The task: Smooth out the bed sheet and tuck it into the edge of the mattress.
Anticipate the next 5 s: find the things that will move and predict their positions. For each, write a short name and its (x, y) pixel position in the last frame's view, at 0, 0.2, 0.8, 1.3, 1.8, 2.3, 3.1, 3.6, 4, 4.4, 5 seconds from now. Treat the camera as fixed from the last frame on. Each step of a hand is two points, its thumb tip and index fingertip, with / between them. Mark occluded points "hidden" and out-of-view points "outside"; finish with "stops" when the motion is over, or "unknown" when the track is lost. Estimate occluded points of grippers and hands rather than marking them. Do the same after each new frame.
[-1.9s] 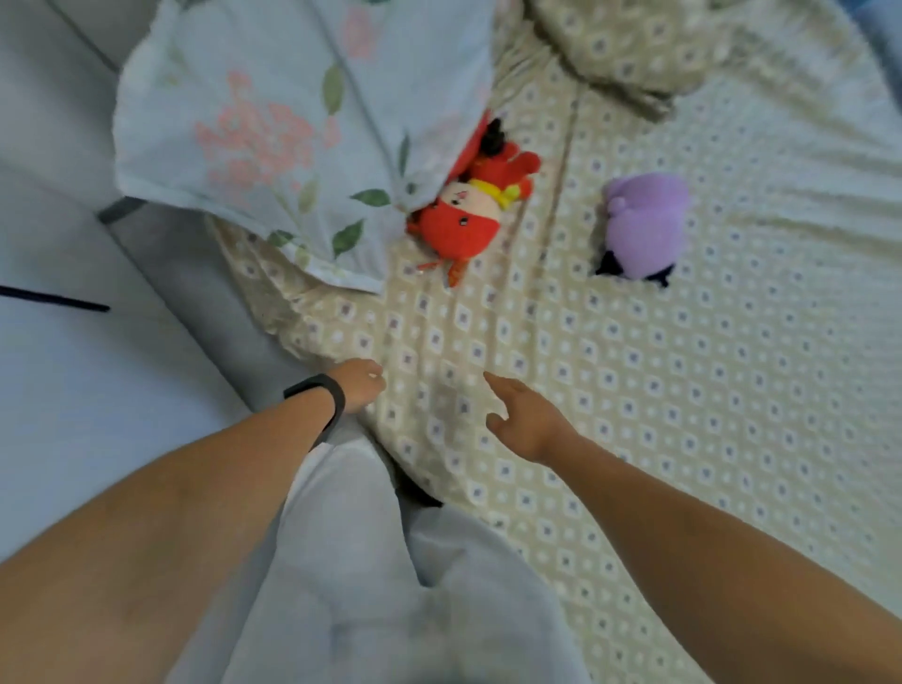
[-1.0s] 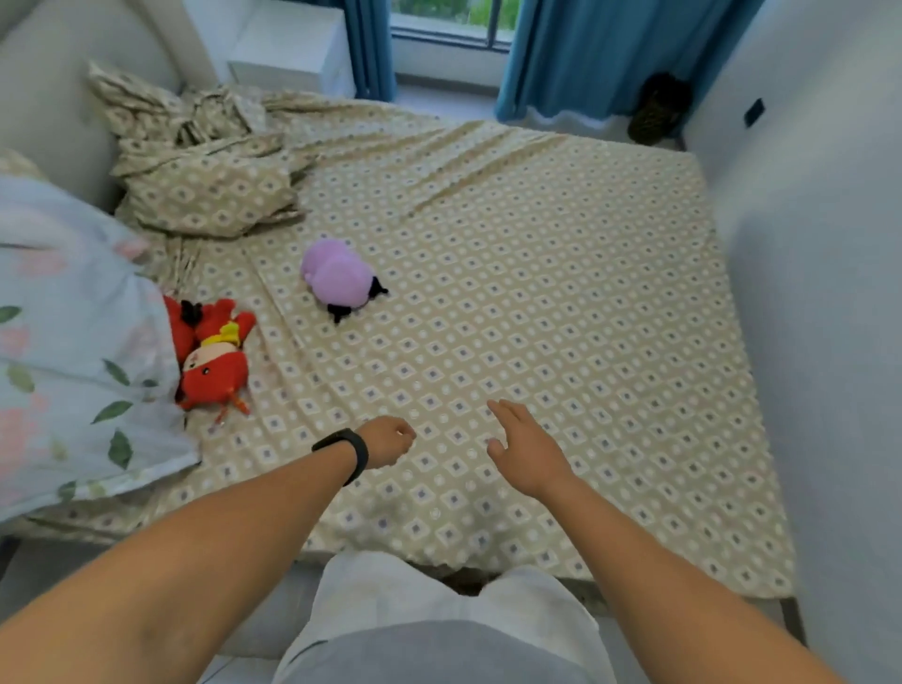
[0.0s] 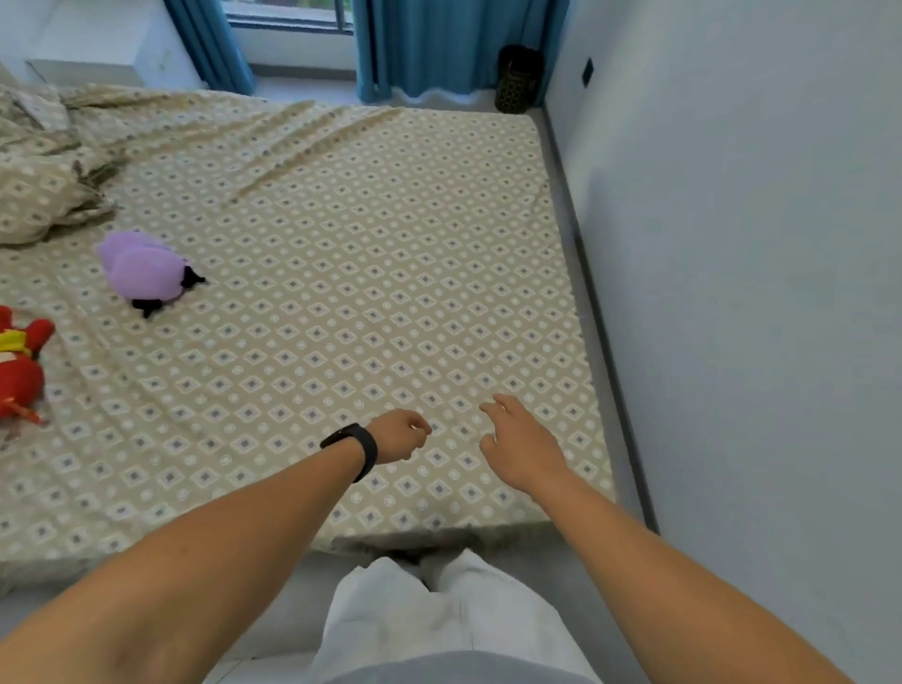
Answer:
beige diamond-patterned bed sheet: (303, 289) (303, 289) (303, 289) (303, 289) (303, 289) (303, 289) (443, 218) (448, 214) (452, 184) (343, 282) (343, 282)
left hand: (422, 430)/(430, 431) (493, 435)/(500, 433) (655, 452)/(654, 447) (686, 424)/(682, 420) (655, 370)/(646, 367) (639, 259)/(633, 265) (563, 187)/(566, 191) (566, 191)/(569, 194) (584, 183)/(585, 188) (575, 126)/(575, 133) (535, 32)/(531, 38)
right hand: (487, 430)/(483, 399) (539, 446)/(536, 413) (719, 432)/(695, 425) (734, 411)/(714, 410) (660, 325)/(646, 330) (629, 230)/(647, 236) (554, 207)/(556, 212) (569, 214)/(570, 217) (580, 191)/(581, 195) (576, 121)/(566, 121) (522, 13)/(507, 21)

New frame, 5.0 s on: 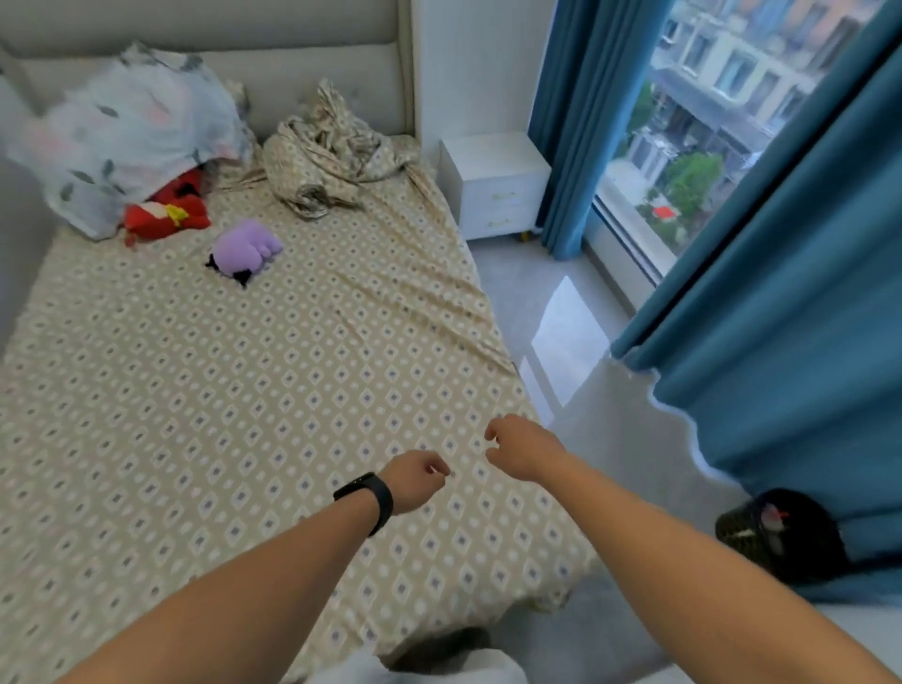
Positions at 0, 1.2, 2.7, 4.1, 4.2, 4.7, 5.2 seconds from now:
beige diamond-patterned bed sheet: (261, 381) (261, 381) (475, 490) (471, 433) (469, 421) (456, 373) (471, 385)
left hand: (440, 474)/(449, 474) (580, 504)/(592, 510) (558, 584)/(571, 597) (585, 498)/(583, 502) (585, 473)/(583, 477) (574, 424)/(570, 426) (529, 397)/(502, 396)
right hand: (489, 446)/(485, 430) (617, 439)/(617, 439) (597, 557)/(590, 563) (565, 441)/(574, 437) (567, 425)/(575, 422) (541, 384)/(528, 385) (512, 392)/(492, 396)

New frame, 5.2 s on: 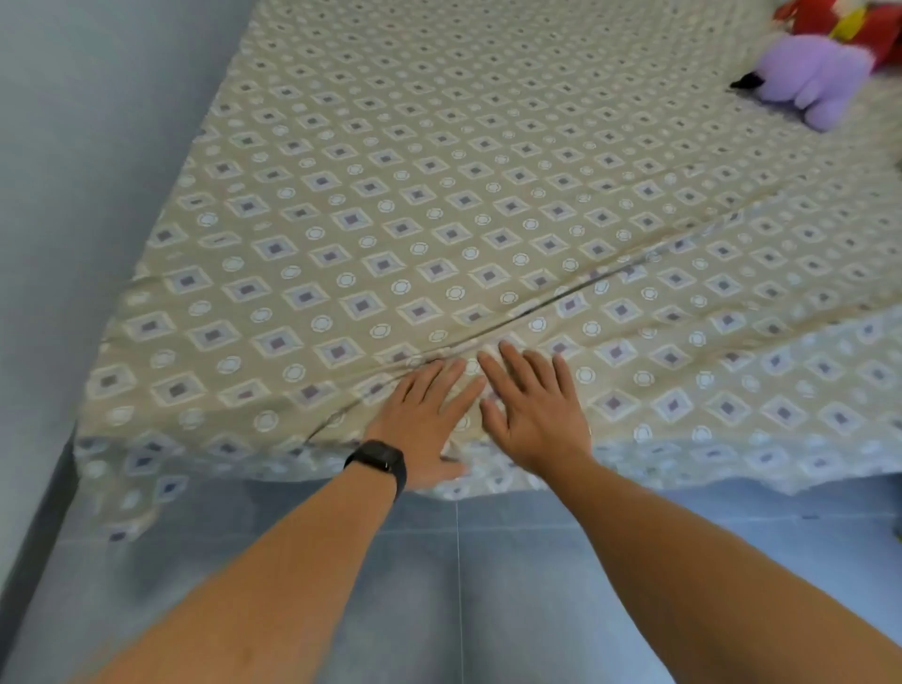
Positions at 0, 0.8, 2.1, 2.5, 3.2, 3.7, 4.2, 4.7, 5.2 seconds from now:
beige diamond-patterned bed sheet: (493, 233) (509, 292) (555, 305) (606, 292) (652, 279) (677, 272) (717, 267) (703, 273) (691, 265)
left hand: (473, 455)/(481, 374) (483, 445)/(483, 392) (548, 471)/(552, 443) (658, 464)/(667, 370) (648, 441)/(680, 378) (780, 461)/(819, 377) (773, 443)/(839, 396) (770, 441)/(835, 393) (773, 442)/(829, 392)
right hand: (486, 401)/(487, 357) (529, 439)/(533, 401) (702, 436)/(675, 452) (750, 464)/(729, 472) (815, 449)/(793, 452) (837, 452)/(833, 464) outside/(894, 463) outside (894, 464)/(878, 436)

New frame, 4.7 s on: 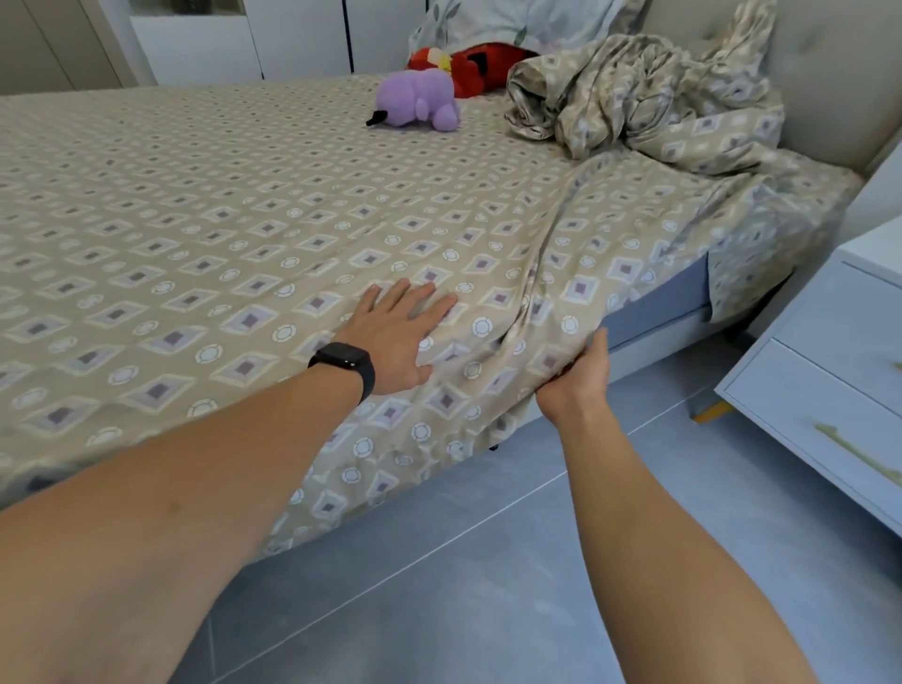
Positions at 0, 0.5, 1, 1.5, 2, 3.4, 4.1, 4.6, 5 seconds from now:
beige diamond-patterned bed sheet: (296, 233) (278, 228) (323, 240) (313, 229) (315, 218) (427, 182) (554, 135) (612, 131) (613, 144)
left hand: (437, 365)/(451, 286) (438, 364)/(448, 288) (440, 364)/(449, 288) (438, 373)/(452, 289) (425, 372)/(446, 293) (469, 348)/(449, 312) (691, 216)/(660, 222) (735, 234)/(738, 229) (739, 227)/(727, 238)
right hand: (588, 325)/(560, 323) (543, 330)/(522, 312) (616, 424)/(607, 427) (551, 318)/(565, 304) (498, 259)/(503, 238) (558, 226)/(544, 228) (741, 179)/(761, 189) (874, 217)/(865, 233) (787, 200)/(781, 196)

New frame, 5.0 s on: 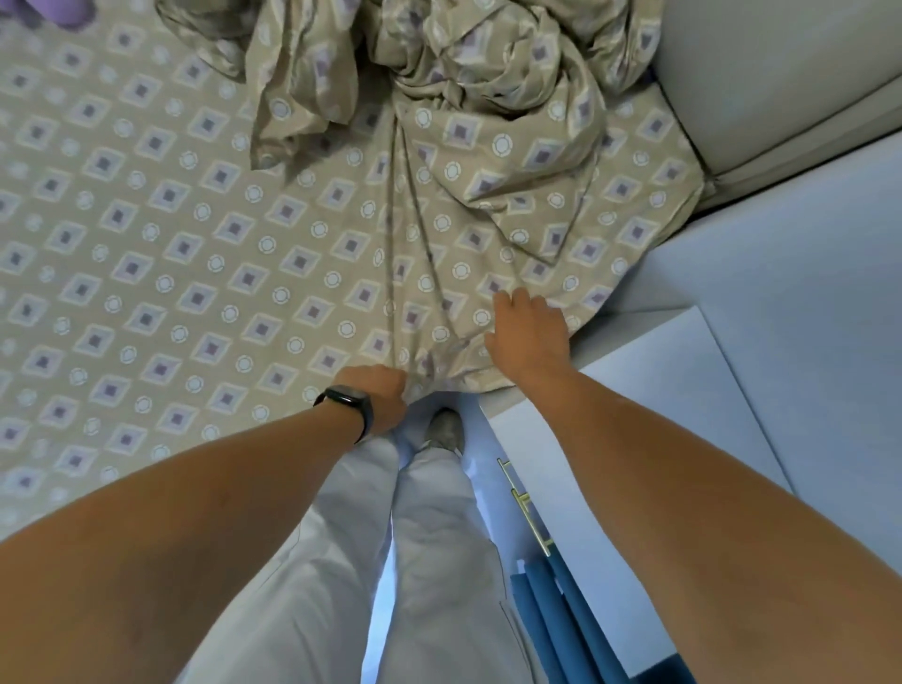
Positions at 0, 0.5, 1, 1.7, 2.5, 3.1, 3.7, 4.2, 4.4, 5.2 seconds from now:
beige diamond-patterned bed sheet: (254, 261) (251, 244) (140, 157) outside outside outside outside outside outside (416, 24)
crumpled beige patterned duvet cover: (423, 59) (423, 59) (423, 59) outside hidden hidden outside (107, 173) stops
left hand: (397, 394)/(391, 393) (428, 333)/(428, 305) (412, 259)/(415, 229) outside unknown
right hand: (492, 329)/(505, 304) (558, 302)/(560, 296) (524, 195)/(570, 170) outside unknown

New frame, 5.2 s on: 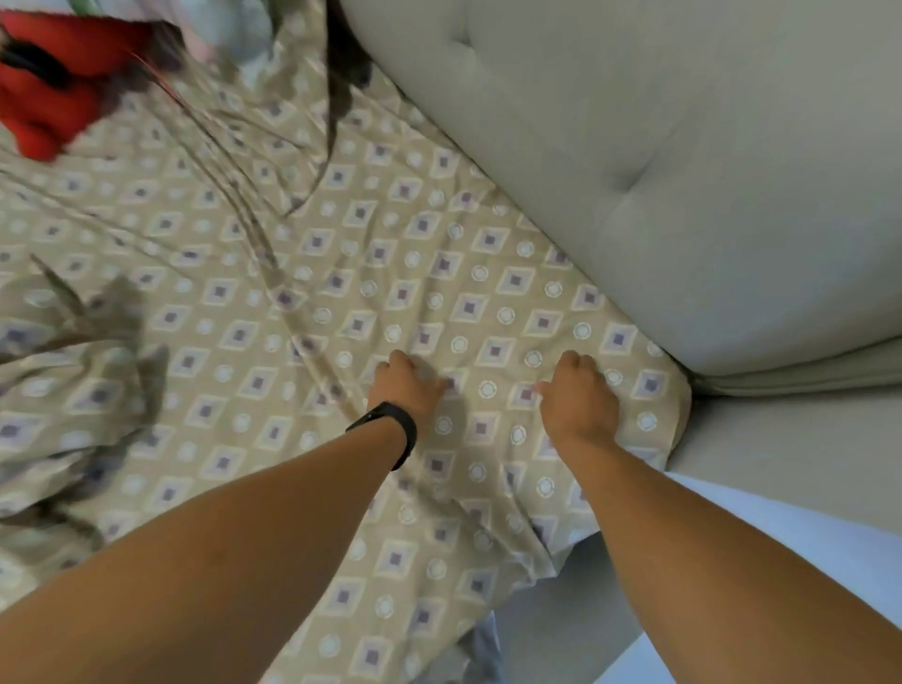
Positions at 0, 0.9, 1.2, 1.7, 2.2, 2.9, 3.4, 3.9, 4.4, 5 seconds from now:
beige diamond-patterned bed sheet: (352, 310) (388, 307) (413, 297) (394, 298) (355, 325) (338, 285) (334, 288) (344, 309) (323, 304) (403, 303)
left hand: (445, 377)/(414, 369) (517, 376)/(515, 351) (532, 368)/(530, 372) (490, 369)/(497, 346) (323, 344)/(315, 317) (352, 342)/(296, 248) (350, 343)/(295, 241) (349, 344)/(304, 241) (381, 359)/(411, 296) (524, 344)/(544, 290)
right hand: (551, 385)/(567, 373) (636, 402)/(660, 408) (711, 397)/(732, 404) (610, 378)/(652, 372) (459, 285)/(465, 269) (470, 265)/(481, 249) (485, 198)/(485, 204) (461, 287)/(444, 265) (552, 305)/(570, 271) (636, 363)/(635, 377)

